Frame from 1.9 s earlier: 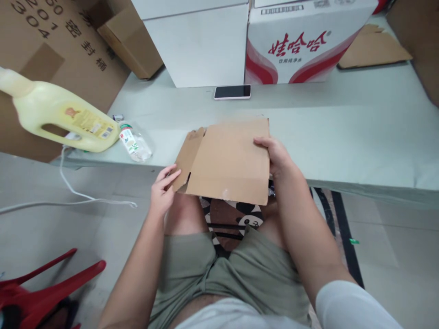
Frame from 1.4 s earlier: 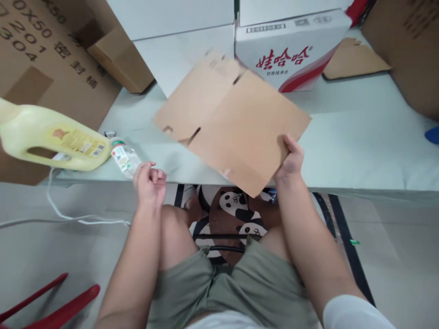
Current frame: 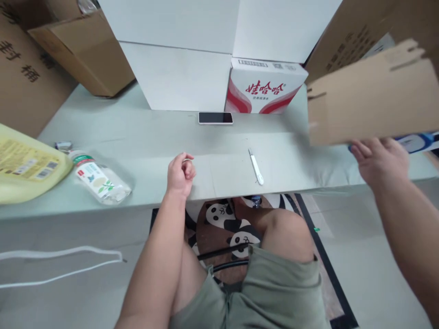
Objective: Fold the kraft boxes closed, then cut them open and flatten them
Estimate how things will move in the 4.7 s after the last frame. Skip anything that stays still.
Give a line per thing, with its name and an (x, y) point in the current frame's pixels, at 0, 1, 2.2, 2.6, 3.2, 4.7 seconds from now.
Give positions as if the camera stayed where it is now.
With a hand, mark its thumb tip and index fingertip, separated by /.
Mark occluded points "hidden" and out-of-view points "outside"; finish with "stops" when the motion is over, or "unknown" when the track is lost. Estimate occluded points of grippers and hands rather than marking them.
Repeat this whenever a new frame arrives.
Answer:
kraft cardboard box: (370, 96) (302, 100) stops
kraft cardboard box: (84, 55) (84, 55) (138, 110) (242, 175) (225, 180) (219, 175)
white utility knife: (256, 167) (186, 135) (109, 112) (153, 125) (261, 159) (258, 164)
left hand: (187, 149)/(190, 160) (119, 157)/(136, 164) (87, 173)/(101, 179) (112, 163)/(129, 147) (171, 162)/(172, 153) (194, 183)/(203, 173)
right hand: (358, 140)/(367, 147) (196, 149)/(199, 145) (111, 115)/(117, 118) (251, 166)/(243, 157) (256, 160)/(247, 152) (246, 165)/(237, 157)

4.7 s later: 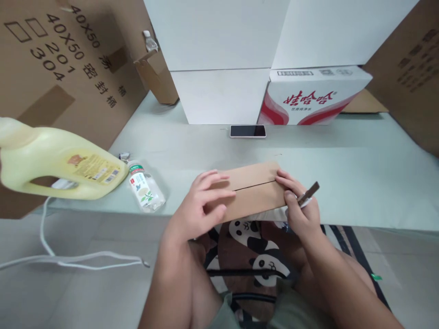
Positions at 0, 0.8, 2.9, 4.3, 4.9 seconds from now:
kraft cardboard box: (248, 190) (237, 167) (270, 166) (269, 168) (234, 162)
white utility knife: (306, 197) (279, 201) hidden (352, 241) (284, 179)
left hand: (226, 205)/(236, 195) (200, 176)/(199, 164) (267, 203)/(258, 182) (263, 207)/(254, 182) (203, 173)/(192, 164)
right hand: (286, 190)/(273, 180) (271, 199)/(258, 181) unknown

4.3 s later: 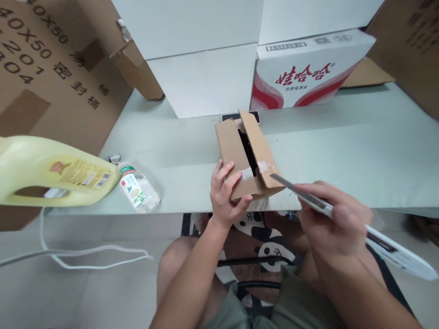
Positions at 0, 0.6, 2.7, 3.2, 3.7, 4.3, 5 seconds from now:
kraft cardboard box: (247, 157) (220, 154) hidden hidden (237, 154) (262, 172) (252, 167)
white utility knife: (353, 226) (284, 167) hidden (275, 146) stops
left hand: (255, 199)/(244, 173) (191, 169)/(178, 161) unknown
right hand: (326, 194)/(289, 188) (286, 174)/(292, 154) (325, 152)/(314, 155) unknown

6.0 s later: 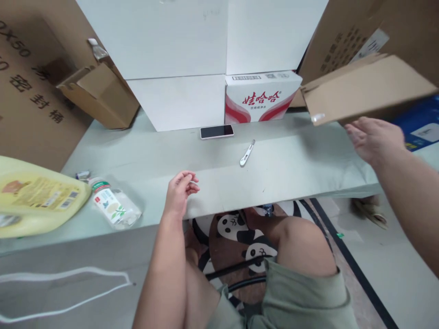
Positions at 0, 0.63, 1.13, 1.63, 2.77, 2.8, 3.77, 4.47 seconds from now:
kraft cardboard box: (367, 89) (301, 100) stops
kraft cardboard box: (101, 95) (101, 95) (101, 95) (111, 111) (217, 173) (217, 173) (219, 177) (227, 180)
white utility knife: (247, 154) (246, 153) (164, 153) (54, 86) (272, 174) (282, 179) hidden (303, 167)
left hand: (193, 175)/(193, 177) (173, 180)/(177, 181) (133, 187)/(144, 188) (138, 186)/(145, 190) (150, 183)/(152, 163) (153, 181)/(153, 162) (196, 174)/(179, 162) (197, 173)/(193, 164)
right hand: (345, 127)/(350, 130) (239, 166)/(242, 165) (178, 160)/(178, 161) (65, 106)/(76, 106) unknown

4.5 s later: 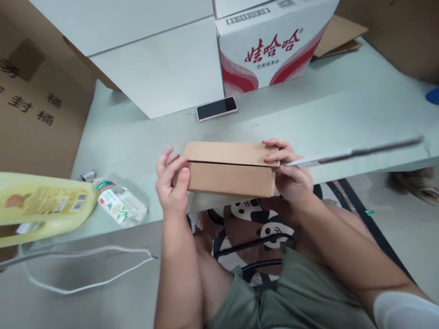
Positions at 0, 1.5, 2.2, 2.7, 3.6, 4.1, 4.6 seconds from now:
kraft cardboard box: (231, 168) (226, 186) (245, 184) (246, 183) (227, 178) (215, 159) (231, 169)
white utility knife: (340, 156) (312, 153) (253, 178) (251, 175) (288, 114) hidden hidden
left hand: (188, 169)/(183, 158) (192, 169)/(184, 151) (207, 171)/(202, 157) (209, 172)/(203, 157) (173, 165)/(175, 158) unknown
right hand: (278, 165)/(266, 163) (266, 194)/(266, 205) (252, 201)/(237, 186) (261, 183)/(242, 181) (305, 154)/(289, 142) (270, 154)/(256, 162) (259, 198)/(249, 170)

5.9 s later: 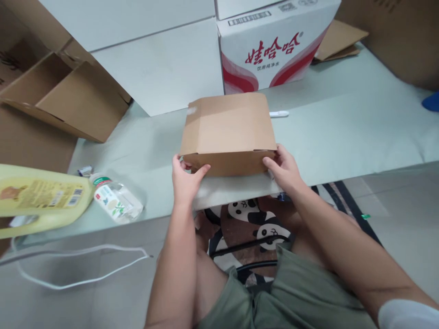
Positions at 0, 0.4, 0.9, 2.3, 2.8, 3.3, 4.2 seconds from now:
kraft cardboard box: (228, 134) (236, 160) (218, 155) (220, 168) (259, 133) outside (291, 66)
white utility knife: (278, 114) (278, 114) (278, 114) (278, 114) (278, 114) (278, 114) (240, 134)
left hand: (209, 166)/(187, 154) (193, 166)/(189, 161) (165, 159)/(174, 162) (163, 158)/(173, 156) (161, 160)/(170, 158) (155, 160)/(164, 161) (100, 191)/(110, 191)
right hand: (263, 156)/(263, 152) (293, 151)/(290, 156) (283, 141)/(286, 138) (271, 158)/(264, 156) (307, 166)/(305, 163) (421, 55)/(428, 71) (252, 134)/(253, 132)

